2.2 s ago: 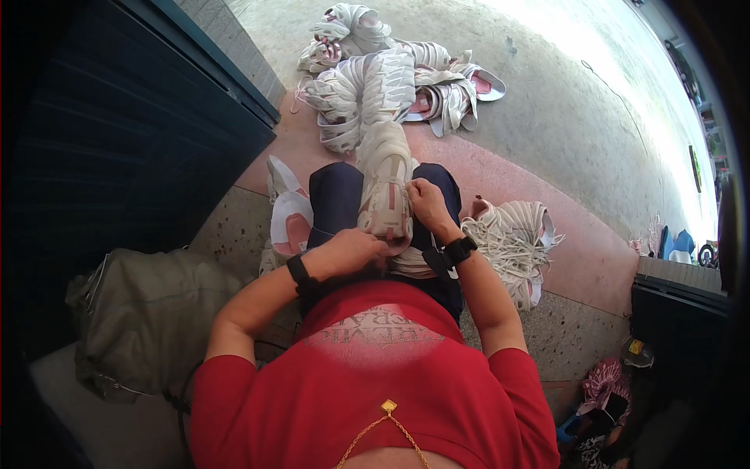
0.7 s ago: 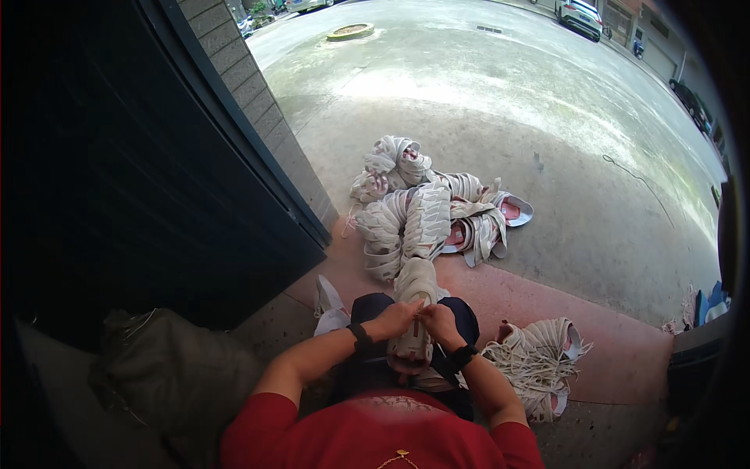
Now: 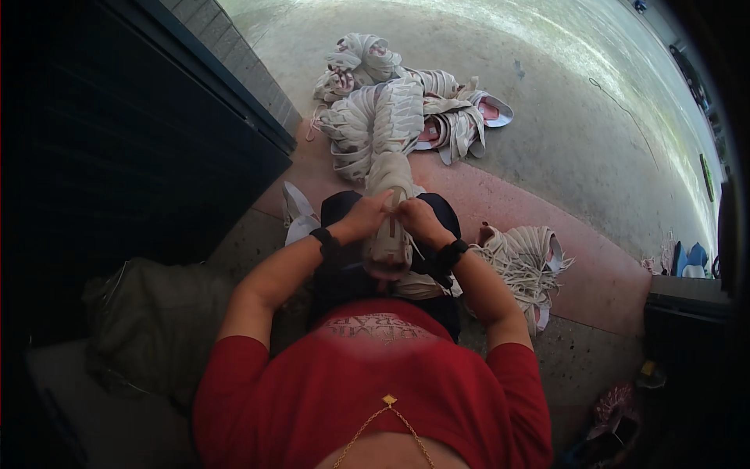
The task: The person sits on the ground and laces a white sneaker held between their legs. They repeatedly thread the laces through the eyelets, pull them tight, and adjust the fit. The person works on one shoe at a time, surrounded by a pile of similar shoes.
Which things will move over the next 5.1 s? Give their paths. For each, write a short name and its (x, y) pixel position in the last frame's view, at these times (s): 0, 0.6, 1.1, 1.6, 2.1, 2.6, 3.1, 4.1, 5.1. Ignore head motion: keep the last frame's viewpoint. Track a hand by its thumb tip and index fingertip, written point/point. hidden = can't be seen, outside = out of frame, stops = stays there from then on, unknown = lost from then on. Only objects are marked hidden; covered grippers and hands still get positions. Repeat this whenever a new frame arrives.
flat white shoelace: (395, 210) (394, 211) (394, 213) (392, 213) (408, 220) (405, 224) (414, 227) (398, 216) (397, 215)
left hand: (387, 212)/(393, 191) (385, 211)/(392, 188) (383, 212)/(392, 188) (384, 213)/(394, 187) (388, 218)/(408, 195) (389, 215)/(403, 193) (388, 197)/(400, 185) (176, 125)/(177, 119) (354, 199)/(355, 203)
right hand: (399, 213)/(398, 216) (400, 213)/(400, 211) (404, 216)/(403, 212) (396, 212)/(398, 208) (412, 226)/(413, 211) (414, 238)/(415, 233) (435, 242)/(436, 234) (494, 269)/(493, 258) (466, 223)/(467, 223)

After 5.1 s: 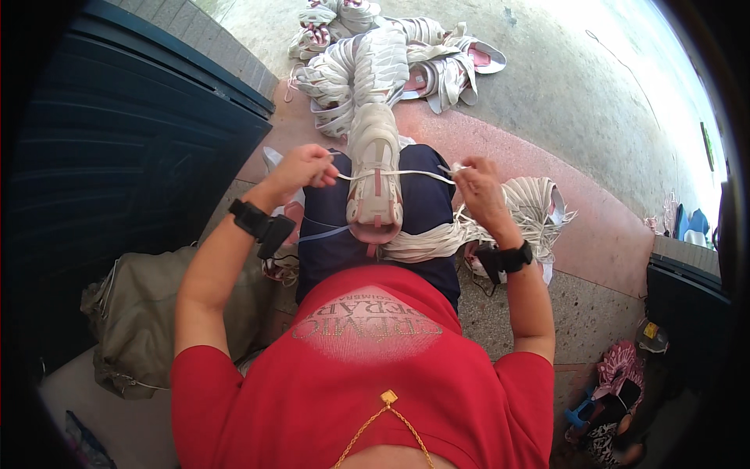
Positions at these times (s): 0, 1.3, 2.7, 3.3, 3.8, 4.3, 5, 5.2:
left hand: (330, 159)/(332, 164) (371, 159)/(374, 153) (383, 176)/(377, 174) (353, 182)/(357, 179) (361, 165)/(360, 166) (366, 164)/(364, 164) (363, 181)/(364, 175) (361, 179)/(367, 173)
right hand: (458, 177)/(459, 176) (390, 184)/(397, 178) (395, 184)/(394, 176) (538, 130)/(528, 130) (378, 165)/(389, 166) (379, 163)/(391, 166) (370, 177)/(379, 181) (370, 180)/(377, 180)

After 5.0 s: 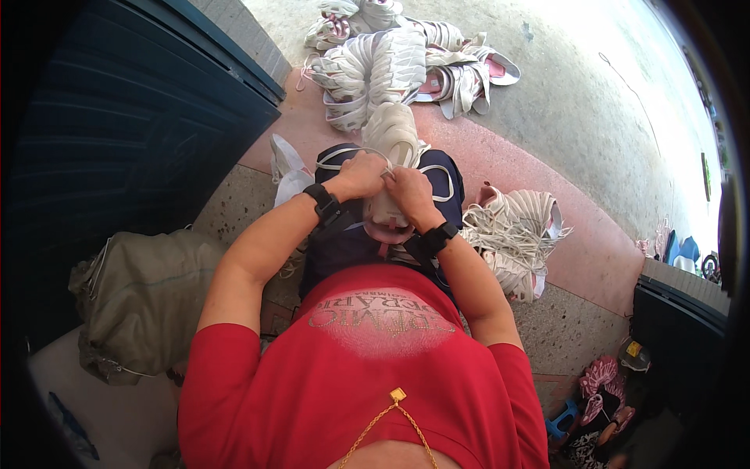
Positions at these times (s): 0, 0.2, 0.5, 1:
left hand: (379, 179)/(379, 173) (377, 177)/(382, 172) (380, 180)/(386, 173) (471, 206)/(473, 202)
right hand: (387, 176)/(394, 181) (385, 179)/(392, 180) (392, 188)/(398, 189) (458, 177)/(446, 185)

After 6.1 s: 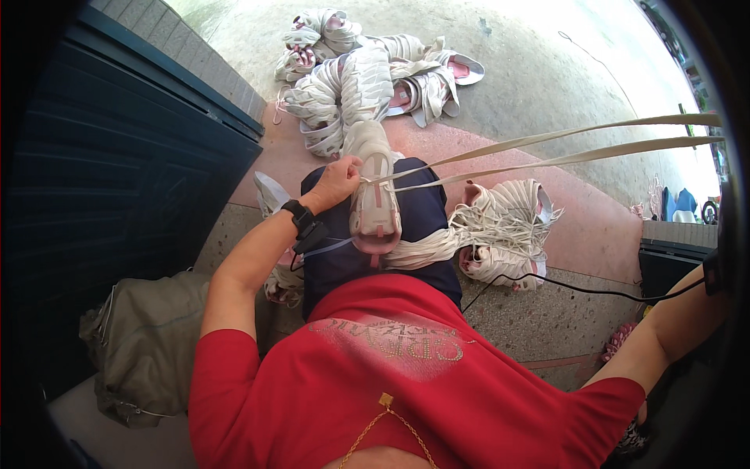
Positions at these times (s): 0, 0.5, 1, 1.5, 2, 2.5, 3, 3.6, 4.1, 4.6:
flat white shoelace: (393, 179) (393, 181) (381, 182) (378, 189) (374, 184) (373, 184) (375, 184) (383, 187) (394, 167) (396, 190)
left hand: (356, 177)/(359, 168) (386, 170)/(392, 167) (131, 83)/(136, 93) (277, 154)/(288, 161) (347, 192)/(346, 191) (354, 187)/(350, 189) (366, 203)/(360, 192) (373, 195)/(374, 187) (391, 164)/(384, 160) (374, 183)/(375, 176)

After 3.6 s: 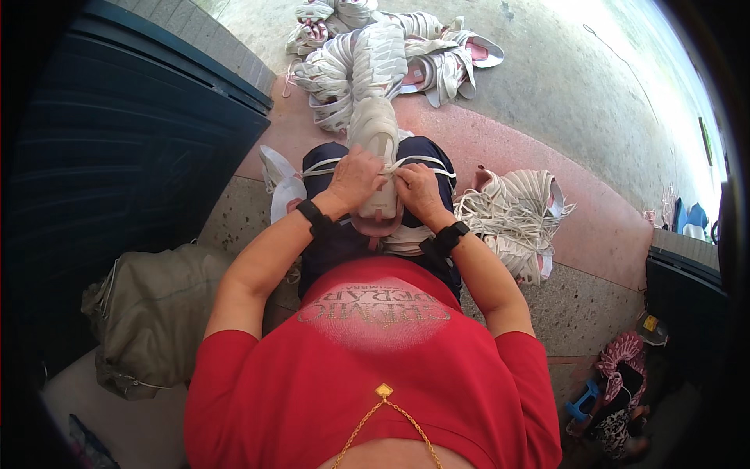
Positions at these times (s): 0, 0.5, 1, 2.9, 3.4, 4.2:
flat white shoelace: (388, 168) (400, 148) (397, 173) (388, 168) (378, 171) (375, 165)
left hand: (377, 175)/(378, 167) (396, 144)/(390, 139) (379, 163)/(380, 156) (310, 58)/(313, 75) (244, 107)/(254, 113) (350, 175)/(347, 175)

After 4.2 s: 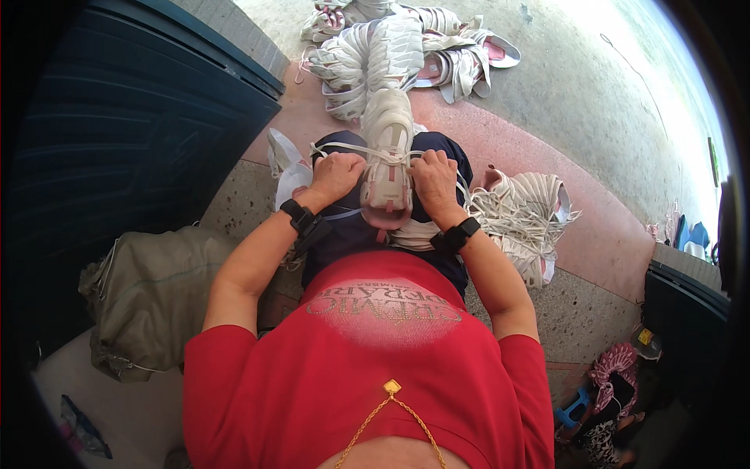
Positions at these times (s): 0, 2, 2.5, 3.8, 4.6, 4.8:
flat white shoelace: (389, 157) (409, 170) (385, 159) (401, 166) (391, 166) (390, 164)
left hand: (363, 165)/(360, 165) (385, 140)/(395, 129) (367, 161)/(362, 161) (292, 51)/(298, 63) (368, 165)/(373, 167) (363, 168)/(368, 169)

